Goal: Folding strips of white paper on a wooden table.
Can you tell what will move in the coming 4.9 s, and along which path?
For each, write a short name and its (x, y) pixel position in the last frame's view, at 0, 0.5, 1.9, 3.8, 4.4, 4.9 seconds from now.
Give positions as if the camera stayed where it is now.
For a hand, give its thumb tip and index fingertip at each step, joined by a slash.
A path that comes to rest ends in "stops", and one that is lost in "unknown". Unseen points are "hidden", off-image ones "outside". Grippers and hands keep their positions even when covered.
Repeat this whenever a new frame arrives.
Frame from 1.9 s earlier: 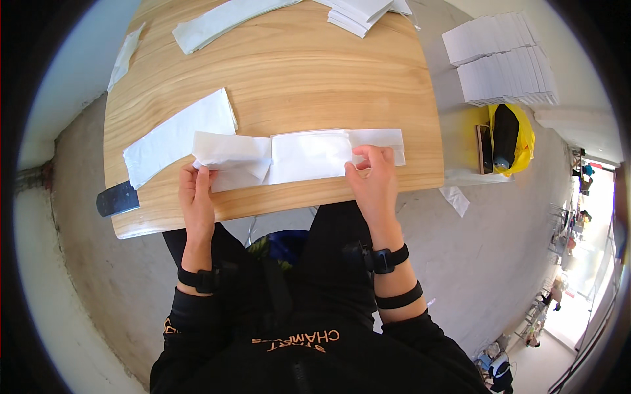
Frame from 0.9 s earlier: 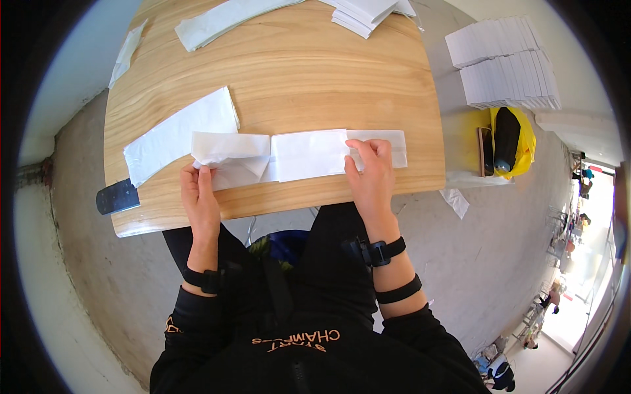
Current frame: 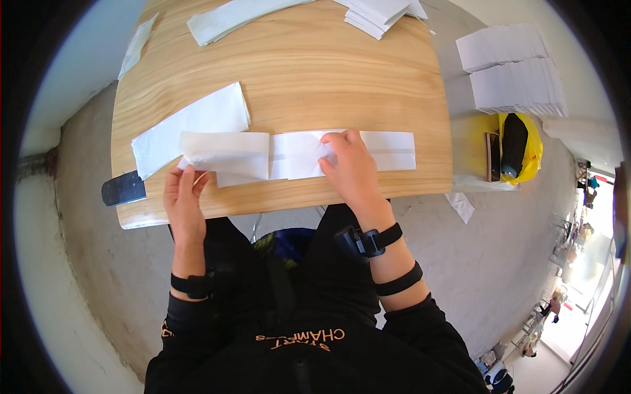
folded white paper bundle: (373, 152) (373, 152) (365, 147) (322, 153) (330, 152) (335, 148)
white paper strip: (264, 156) hidden (239, 157) stops
left hand: (186, 169)/(190, 162) (193, 197)/(165, 175) (312, 186)/(294, 137) (301, 164)/(294, 148) (323, 190)/(316, 141) (328, 192)/(311, 141)

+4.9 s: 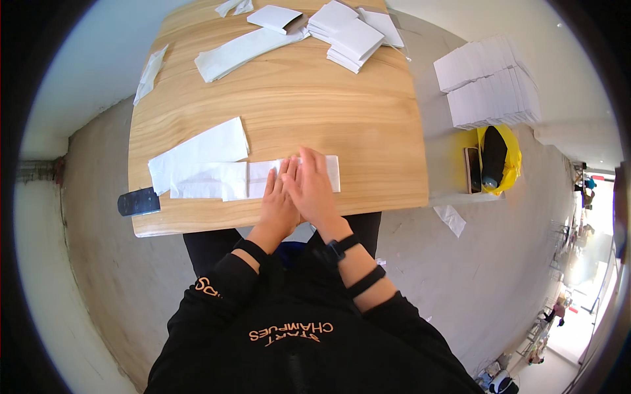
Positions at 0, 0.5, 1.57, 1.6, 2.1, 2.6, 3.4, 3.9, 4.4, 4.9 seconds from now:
white paper strip: (242, 181) (242, 181) (249, 172) (247, 173) (309, 179) (318, 175) (316, 176) (308, 176) (304, 177) (321, 173)
left hand: (315, 209)/(300, 166) (318, 212)/(301, 166) (275, 195)/(270, 188) (281, 197)/(277, 189) (257, 195)/(231, 177) (260, 201)/(260, 192) (264, 198)/(262, 188) (238, 190)/(233, 187) (240, 187)/(237, 186) (311, 193)/(307, 185)
right hand: (291, 174)/(306, 147) (300, 167)/(319, 144) (278, 176)/(270, 171) (284, 175)/(276, 171) (370, 157)/(360, 153) (384, 163)/(384, 159) (307, 180)/(302, 170) (291, 185)/(283, 169) (292, 179)/(294, 159) (317, 167)/(316, 164)

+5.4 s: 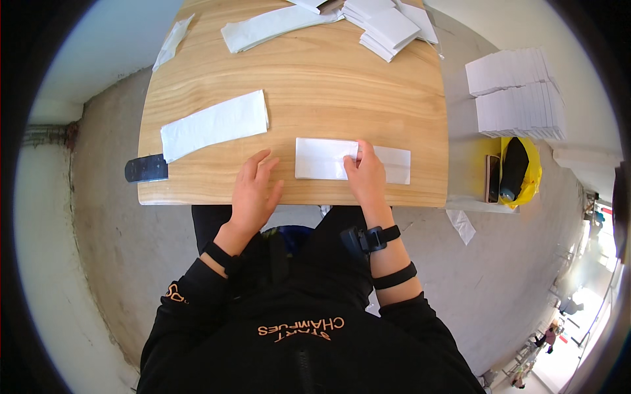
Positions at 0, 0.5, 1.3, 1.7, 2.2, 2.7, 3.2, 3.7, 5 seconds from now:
white paper strip: hidden hidden hidden (210, 125) (210, 126) (226, 145) (225, 150) (229, 151) (294, 155)
left hand: (279, 184)/(276, 164) (325, 191)/(314, 145) (323, 190)/(313, 146) (252, 133)/(249, 120) (246, 131)/(244, 131) (263, 166)/(261, 162) (264, 171)/(261, 169) (240, 161)/(241, 160) (249, 157)/(252, 155)
right hand: (346, 157)/(358, 143) (349, 156)/(361, 141) (357, 173)/(357, 149) (355, 169)/(363, 147) (319, 183)/(319, 168) (267, 165)/(274, 160) (280, 170)/(282, 168) (290, 170)/(291, 169) (349, 163)/(356, 160)

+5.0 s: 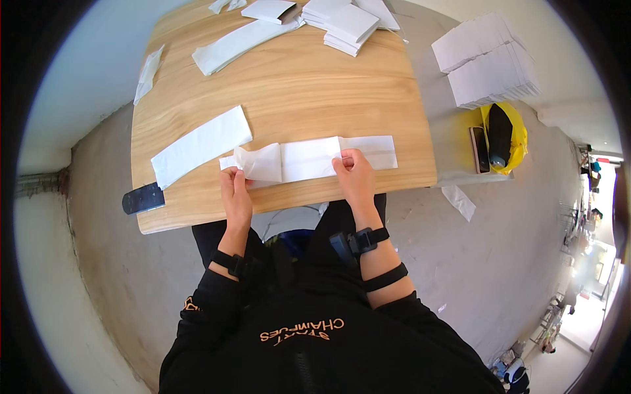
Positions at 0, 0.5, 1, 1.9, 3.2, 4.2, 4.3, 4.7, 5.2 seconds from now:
white paper strip: (371, 152) (371, 152) (371, 152) (371, 152) (371, 152) (367, 153) (368, 152) (335, 145) (312, 153)
white paper strip: (281, 162) (283, 161) (268, 166) (275, 164) (276, 162) (268, 158) stops
left hand: (238, 171)/(241, 170) (242, 170)/(243, 168) (204, 191)/(208, 186) unknown
right hand: (334, 160)/(341, 156) (338, 158)/(344, 146) (314, 166)/(313, 152) (388, 162)/(399, 150) (332, 162)/(333, 150) (380, 161)/(398, 155) (380, 159)/(391, 157) (332, 160)/(339, 156) (306, 176)/(309, 167)

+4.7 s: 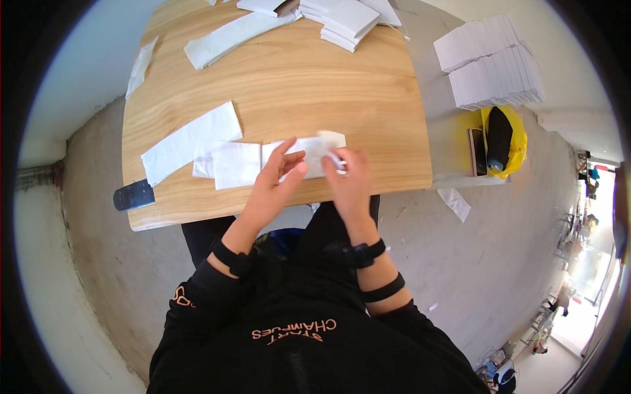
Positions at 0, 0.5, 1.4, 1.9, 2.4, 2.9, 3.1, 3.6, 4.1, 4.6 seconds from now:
white paper strip: (327, 150) (303, 155) (305, 158) (313, 157) (313, 149) (313, 149) (313, 149) (313, 149) hidden hidden
white paper strip: (250, 164) (250, 164) (250, 164) (250, 164) (250, 164) (250, 164) (216, 169) (197, 181) (232, 172) (305, 164)
left hand: (306, 174)/(297, 143) (276, 160)/(288, 155) (284, 173)/(275, 158) (320, 192)/(302, 143) (310, 181)/(304, 144) (302, 185)/(294, 148) (228, 177)/(215, 169) (213, 168)/(205, 167) (291, 191)/(277, 164) (252, 178)/(238, 163)
right hand: (326, 160)/(333, 155) (298, 175)/(301, 166) (336, 161)/(333, 145) (336, 161)/(334, 146) (292, 158)/(306, 131) (295, 154)/(313, 129) (297, 154)/(315, 128) (295, 152)/(309, 133) (298, 156)/(292, 152) (377, 133)/(370, 127)

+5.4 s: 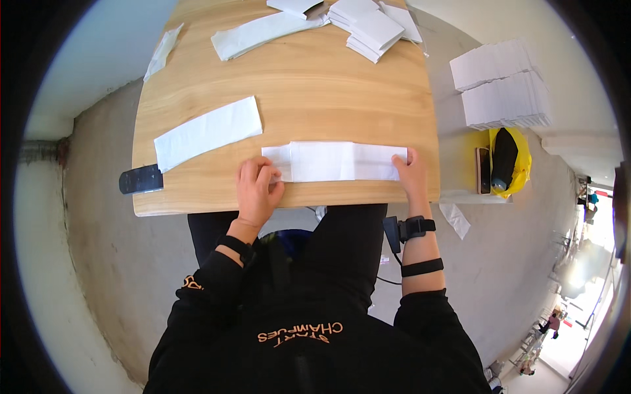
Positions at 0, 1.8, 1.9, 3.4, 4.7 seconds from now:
left hand: (277, 181)/(275, 175) (325, 185)/(321, 177) (321, 186)/(319, 178) (320, 192)/(309, 151) (245, 130)/(243, 129)
right hand: (395, 157)/(401, 149) (333, 155)/(337, 151) (334, 156)/(340, 151) (349, 174)/(349, 154) (323, 190)/(326, 171)

